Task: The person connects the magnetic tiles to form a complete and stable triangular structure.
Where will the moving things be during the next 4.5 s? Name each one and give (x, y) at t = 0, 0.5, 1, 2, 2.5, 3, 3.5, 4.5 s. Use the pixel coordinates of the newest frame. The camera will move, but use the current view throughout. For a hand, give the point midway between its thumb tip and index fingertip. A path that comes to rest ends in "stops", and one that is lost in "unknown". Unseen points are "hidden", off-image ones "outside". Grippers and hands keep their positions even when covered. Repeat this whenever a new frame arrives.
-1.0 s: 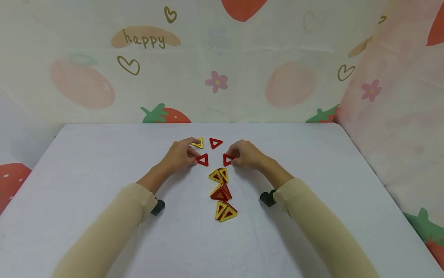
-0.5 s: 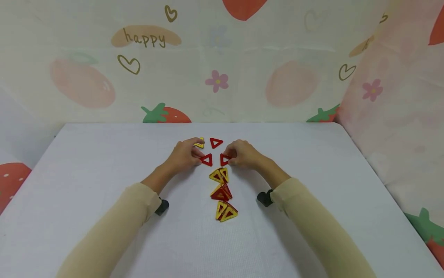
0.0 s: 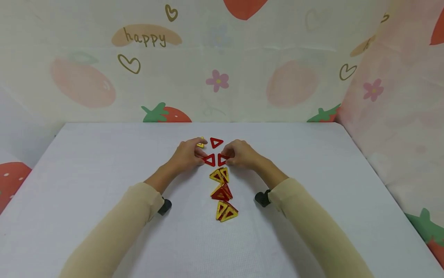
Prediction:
left hand: (205, 151) (207, 152) (208, 151) (216, 148) (216, 149) stops
right hand: (222, 158) (220, 158) (220, 158) (220, 159) (220, 159) (219, 158) (218, 145) (213, 140)

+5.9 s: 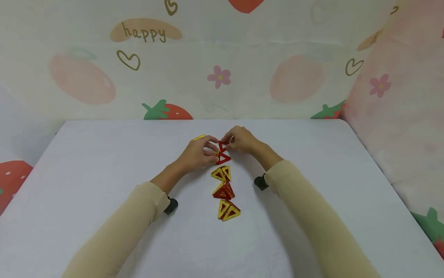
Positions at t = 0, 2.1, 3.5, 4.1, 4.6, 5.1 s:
red triangular magnetic tile: (223, 146) (227, 154) stops
right hand: (222, 145) (227, 150) stops

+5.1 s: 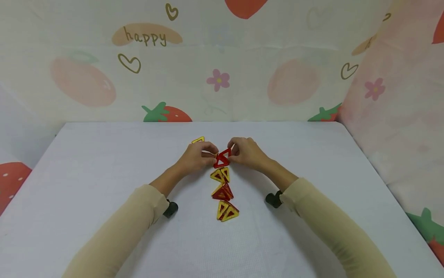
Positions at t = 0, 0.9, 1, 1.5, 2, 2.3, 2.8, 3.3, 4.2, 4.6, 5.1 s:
red triangular magnetic tile: (215, 158) (216, 158) (216, 158) (216, 158) (217, 157) (218, 156) (218, 155) (222, 156) (223, 154) stops
red triangular magnetic tile: (220, 162) (220, 162) (220, 163) (220, 163) (221, 161) (222, 160) (221, 158) (218, 157) (219, 153) stops
left hand: (215, 155) (215, 154) (215, 155) (216, 155) (215, 155) (216, 154) (215, 152) (216, 151) (207, 144) (197, 139) (199, 140)

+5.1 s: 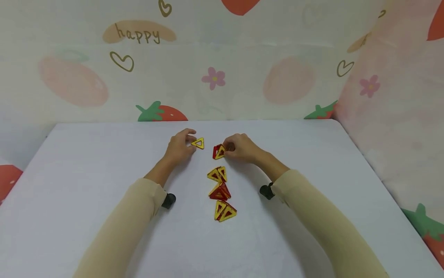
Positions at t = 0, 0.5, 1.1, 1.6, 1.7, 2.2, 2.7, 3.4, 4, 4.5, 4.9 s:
yellow triangular magnetic tile: (199, 144) (203, 148) (205, 150) (207, 151) (208, 151) (208, 152) (208, 152) stops
left hand: (195, 140) (197, 141) (200, 143) (202, 144) (202, 144) (202, 145) (203, 144) (206, 143) (209, 143) (211, 143) (214, 143)

